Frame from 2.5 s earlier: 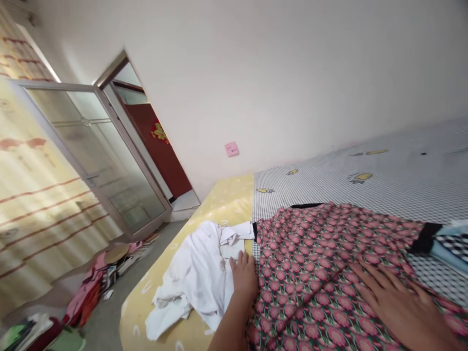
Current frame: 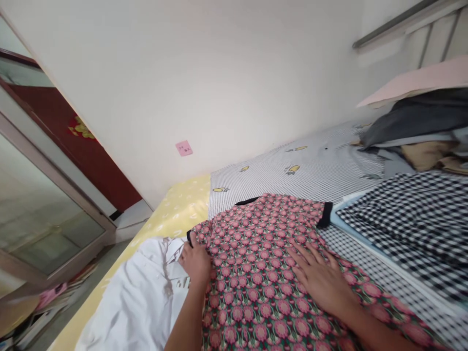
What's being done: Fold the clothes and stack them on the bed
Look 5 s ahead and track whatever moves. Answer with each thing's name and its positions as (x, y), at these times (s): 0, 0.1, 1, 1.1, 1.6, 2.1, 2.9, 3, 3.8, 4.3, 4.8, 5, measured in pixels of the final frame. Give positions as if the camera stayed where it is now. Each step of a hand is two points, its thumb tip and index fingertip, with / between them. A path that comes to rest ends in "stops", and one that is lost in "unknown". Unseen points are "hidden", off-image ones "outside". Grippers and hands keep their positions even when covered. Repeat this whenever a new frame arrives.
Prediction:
pink floral T-shirt with black trim: (263, 275) (260, 276) (282, 308) (281, 308) (280, 311) (283, 308) (283, 305) (285, 303) (279, 308) (280, 301) (284, 306) (285, 308)
left hand: (201, 246)/(194, 237) (208, 250)/(206, 234) (236, 313)/(228, 290) stops
right hand: (296, 267)/(287, 250) (295, 267)/(287, 249) (318, 295)/(308, 270) (318, 295)/(307, 270) (321, 295)/(310, 270) (321, 295)/(310, 271) (324, 296)/(312, 272) (324, 297)/(313, 273) outside/(371, 338) outside outside outside

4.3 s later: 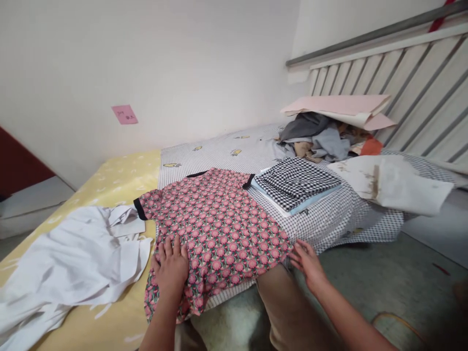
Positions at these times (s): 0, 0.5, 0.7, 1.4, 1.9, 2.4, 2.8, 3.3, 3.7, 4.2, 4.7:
left hand: (182, 249)/(176, 238) (183, 248)/(176, 238) (183, 248)/(176, 238) (183, 248)/(176, 238) (183, 248)/(176, 238) (182, 263)/(186, 255) (252, 318)/(261, 314) (196, 285)/(194, 257) (195, 272)/(203, 264) (182, 305)/(199, 293) unknown
right hand: (296, 242)/(292, 242) (278, 250)/(278, 253) (279, 250)/(280, 252) (272, 250)/(268, 251) (269, 258)/(269, 260) (267, 259)/(262, 256) (253, 238)/(249, 242) (270, 234)/(276, 234) (271, 254)/(270, 233) (286, 244)/(276, 247) (278, 244)/(270, 249)

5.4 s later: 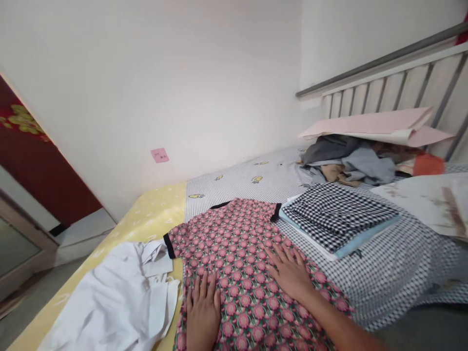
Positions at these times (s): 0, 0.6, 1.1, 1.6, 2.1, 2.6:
right hand: (268, 266)/(266, 249) (273, 269)/(272, 252) (249, 253)/(245, 244) (252, 239)/(252, 229) (264, 243)/(265, 231) (258, 241)/(260, 241)

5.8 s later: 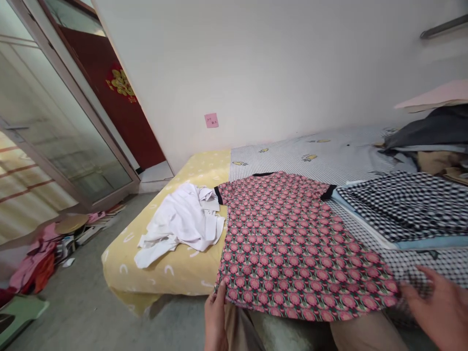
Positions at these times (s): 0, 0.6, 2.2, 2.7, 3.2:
pink floral T-shirt with black trim: (284, 244) (282, 239) (275, 228) (284, 223) (298, 232)

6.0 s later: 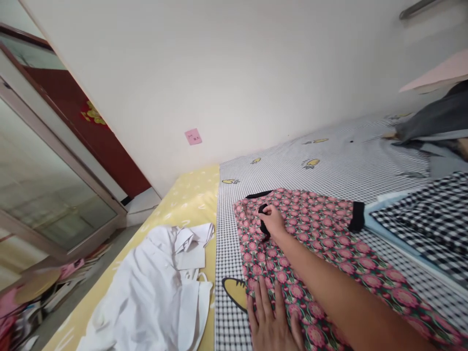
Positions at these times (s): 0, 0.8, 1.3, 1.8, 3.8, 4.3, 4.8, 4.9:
pink floral T-shirt with black trim: (306, 261) (303, 260) (306, 260) (311, 258) (303, 265) (280, 262) (310, 289) (305, 290)
left hand: (291, 306)/(276, 280) (293, 304)/(276, 280) (295, 304)/(277, 280) (295, 310)/(277, 284) (278, 301)/(273, 279) (279, 301)/(273, 279) stops
right hand: (258, 213)/(259, 211) (270, 214)/(270, 215) (262, 211)/(255, 203) (236, 223)/(236, 213) (325, 205)/(319, 202) (277, 225)/(273, 212) (411, 318)/(434, 323) (437, 344)/(460, 346)

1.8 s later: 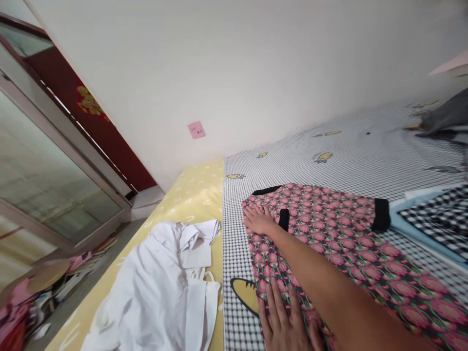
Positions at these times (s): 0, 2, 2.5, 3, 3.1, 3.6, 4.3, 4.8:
pink floral T-shirt with black trim: (325, 258) (317, 265) (291, 262) (327, 293) (322, 294) (332, 332) (326, 318) (333, 328)
left hand: (309, 314)/(288, 285) (290, 304)/(284, 280) (291, 304)/(284, 279) (295, 308)/(285, 279) (295, 307)/(285, 278) outside outside outside
right hand: (242, 219)/(242, 209) (342, 201)/(335, 197) (287, 222)/(282, 209) (452, 332)/outside outside outside outside outside

